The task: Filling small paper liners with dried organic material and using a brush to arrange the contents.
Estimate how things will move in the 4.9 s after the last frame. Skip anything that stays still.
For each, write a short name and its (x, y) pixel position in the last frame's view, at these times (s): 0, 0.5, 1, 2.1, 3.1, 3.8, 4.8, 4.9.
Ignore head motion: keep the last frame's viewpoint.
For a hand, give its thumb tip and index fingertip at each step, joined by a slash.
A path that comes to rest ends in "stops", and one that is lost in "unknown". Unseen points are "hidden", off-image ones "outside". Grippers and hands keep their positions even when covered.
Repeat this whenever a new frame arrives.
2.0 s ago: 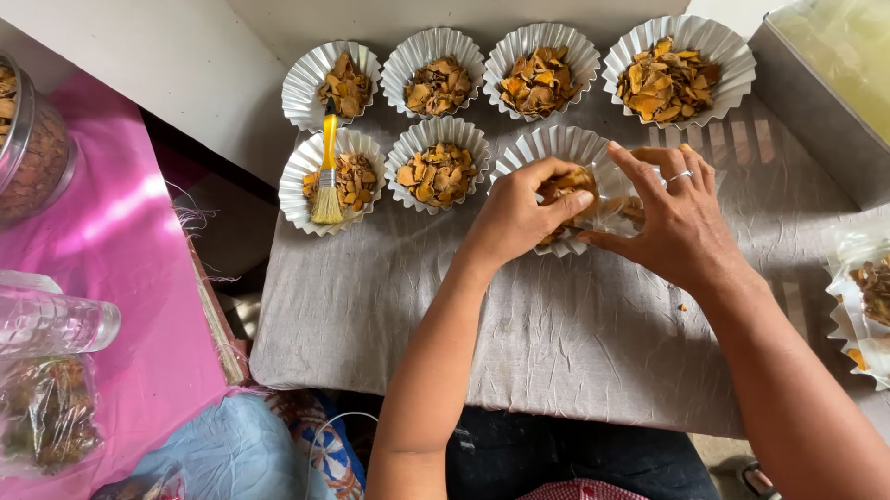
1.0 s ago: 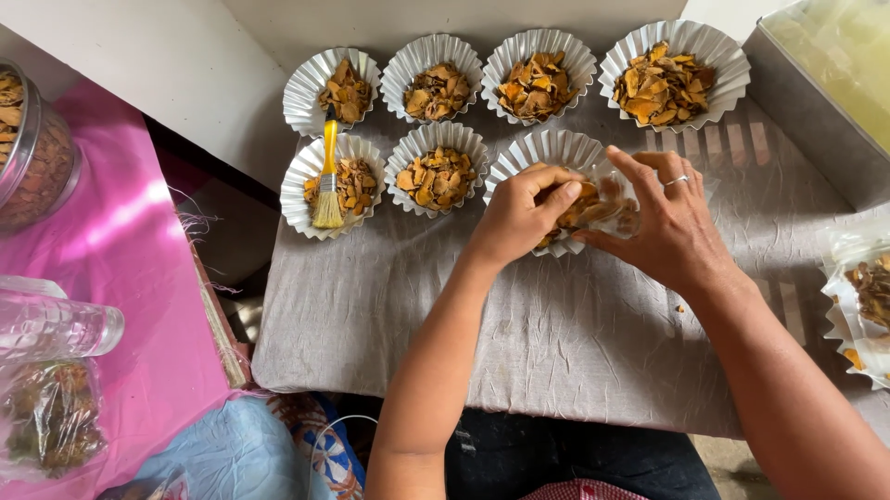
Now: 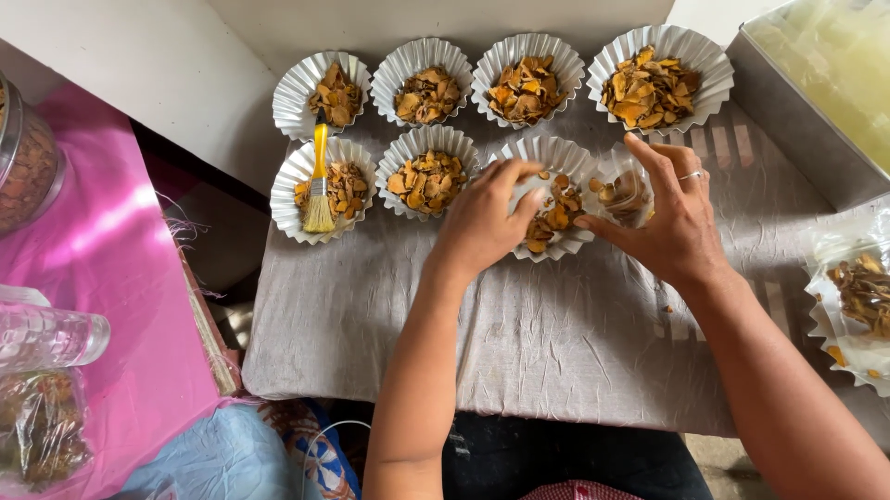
small clear plastic bag: (622, 192) (627, 189) (622, 197) (615, 199) (628, 185) (618, 190) (598, 205) (595, 205)
left hand: (543, 197)/(540, 174) (549, 236)/(558, 227) (555, 197)/(555, 163) (610, 221)/(598, 198) (563, 187)/(563, 168) (570, 236)/(559, 187) (537, 178)/(540, 156) (563, 184)/(565, 159)
right hand: (588, 224)/(631, 138) (594, 228)/(634, 136) (590, 242)/(621, 145) (591, 224)/(617, 145) (601, 215)/(650, 136) (591, 224)/(634, 137) (571, 234)/(601, 148) (569, 237)/(601, 150)

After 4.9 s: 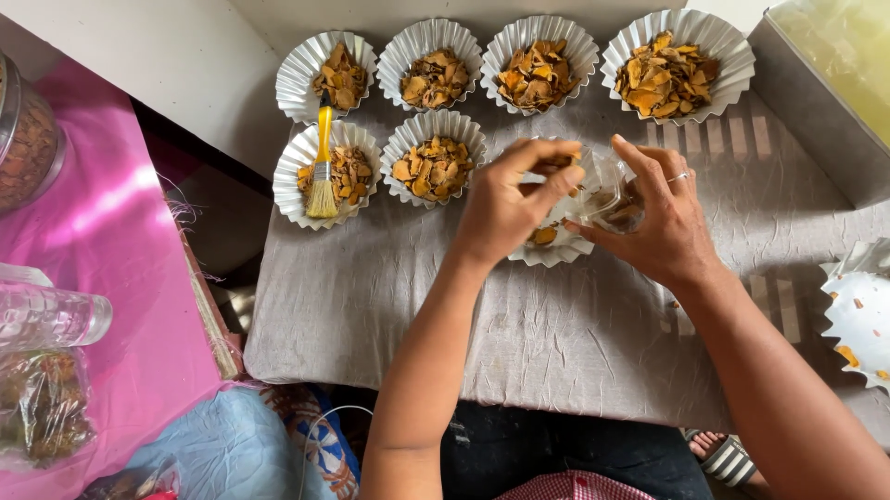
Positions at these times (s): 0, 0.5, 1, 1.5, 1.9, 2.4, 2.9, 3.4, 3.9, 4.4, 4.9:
small clear plastic bag: (609, 196) (610, 195) (639, 174) (626, 181) (618, 190) (609, 193) (635, 174) (629, 179) (624, 183) (613, 191) (621, 188)
left hand: (577, 174)/(581, 147) (567, 191)/(603, 167) (563, 216)/(585, 219) (528, 242)/(545, 221) (519, 213)/(536, 212) (584, 178)/(580, 164) (555, 212)/(581, 201) (524, 236)/(535, 219) (516, 213)/(537, 213) (574, 181)/(574, 173) (538, 217)/(540, 214)
right hand: (580, 228)/(618, 139) (579, 231)/(620, 142) (603, 207)/(657, 127) (592, 216)/(640, 134) (586, 226)/(627, 140) (579, 231)/(618, 142) (598, 212)/(654, 128) (593, 214)/(645, 130) (591, 219)/(638, 134) (583, 228)/(625, 140) (589, 226)/(632, 138)

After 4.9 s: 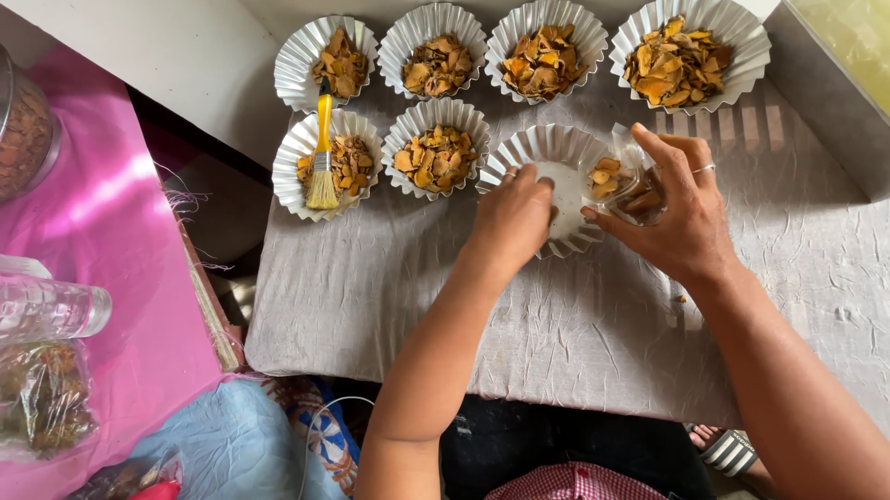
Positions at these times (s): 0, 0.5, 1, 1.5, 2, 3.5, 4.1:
small clear plastic bag: (624, 181) (622, 182) (647, 170) (704, 93) (668, 171) (612, 189) (637, 218)
small fluted cup of dried slices: hidden hidden hidden hidden outside (308, 284) (308, 284)
left hand: (539, 210)/(542, 208) (551, 172)/(550, 170) (621, 291)/(602, 292) unknown
right hand: (592, 220)/(637, 129) (590, 221)/(633, 129) (612, 209)/(670, 114) (664, 161)/(742, 10) (635, 253)/(676, 96) (576, 222)/(620, 130) (641, 167)/(612, 163)

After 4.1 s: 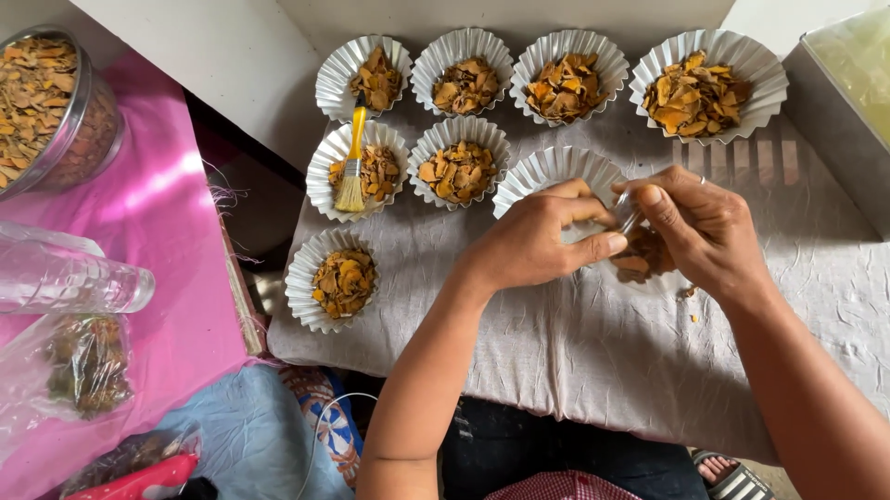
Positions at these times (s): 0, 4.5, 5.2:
large fluted silver cup: (559, 203) (559, 203) (722, 219)
medium fluted cup of dried slices: (458, 162) (458, 162) (533, 196)
left hand: (617, 246)/(616, 232) (517, 232)/(514, 208) (526, 257)/(526, 234)
right hand: (645, 194)/(620, 189) (735, 298)/(740, 264) (735, 298)/(744, 254)

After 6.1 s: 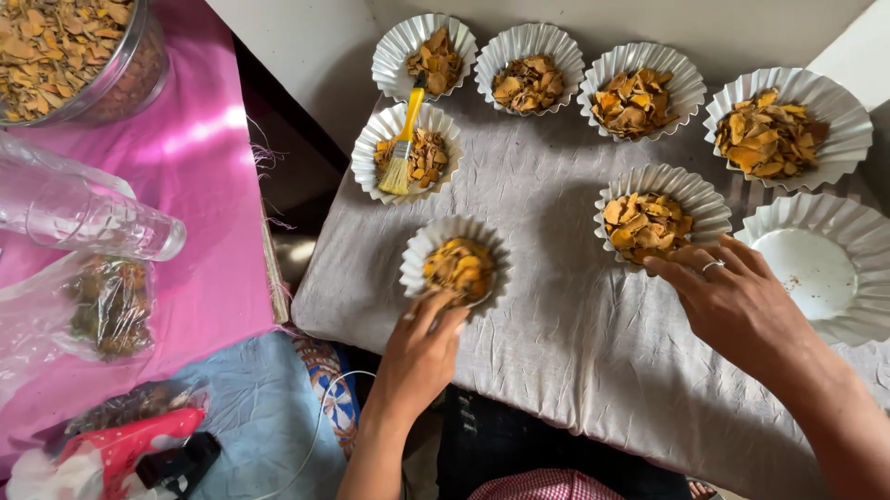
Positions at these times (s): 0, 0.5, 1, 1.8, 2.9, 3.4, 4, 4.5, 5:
medium fluted cup of dried slices: (661, 219) (651, 215) (641, 192) stops
small fluted cup of dried slices: (455, 267) (517, 171) (522, 165) stops
yellow-handled brush: (406, 137) (406, 137) (406, 137) (417, 107) (594, 157) (538, 159) (574, 179) (548, 163) (544, 166)
dried orange slice: hidden hidden hidden hidden (669, 207) (734, 228) (812, 255) stops
dried orange slice: hidden hidden hidden hidden hidden hidden (658, 202) (784, 234) (837, 251)
left hand: (454, 331)/(464, 308) (505, 239)/(512, 202) (580, 239)/(609, 225) (435, 132)/(428, 128) (609, 160)/(600, 148) (557, 164)/(548, 151) (600, 187)/(591, 173) (570, 168)/(559, 153) (568, 168)/(557, 156)
right hand: (686, 283)/(650, 257) (679, 270)/(680, 232) (693, 235)/(701, 201) (592, 217)/(599, 191) (659, 223)/(658, 209) (710, 220)/(718, 187) (627, 221)/(639, 174) (769, 258)/(787, 229) (615, 196)/(618, 193)

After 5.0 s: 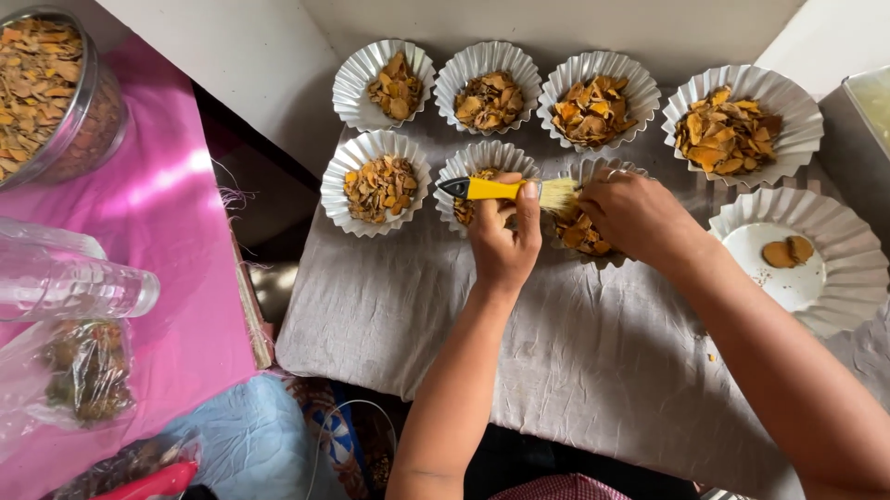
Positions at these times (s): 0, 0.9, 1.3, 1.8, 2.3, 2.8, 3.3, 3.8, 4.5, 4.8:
yellow-handled brush: (508, 190) (516, 190) (519, 191) (515, 198) (524, 202) (509, 198) (537, 204) (514, 194) (511, 197) (529, 209)
dried orange slice: hidden hidden hidden hidden (712, 232) (754, 275) (754, 275) (754, 275) (754, 275) hidden
dried orange slice: hidden hidden hidden hidden hidden hidden hidden (681, 189) (750, 239) (750, 239)
left hand: (531, 190)/(520, 179) (538, 194)/(528, 180) (541, 196)/(529, 180) (539, 201)/(530, 186) (544, 202)/(535, 187) (532, 195)/(520, 181) (564, 205)/(551, 190) (537, 197)/(527, 182) (538, 195)/(524, 180) (550, 211)/(542, 193)
right hand: (584, 208)/(587, 204) (652, 209)/(648, 210) (761, 216)/(768, 238) (614, 215)/(608, 209) (729, 236)/(723, 239) (581, 239)/(584, 233) (592, 217)/(595, 205) (700, 197)/(690, 192) (592, 225)/(598, 213) (611, 218)/(613, 211)

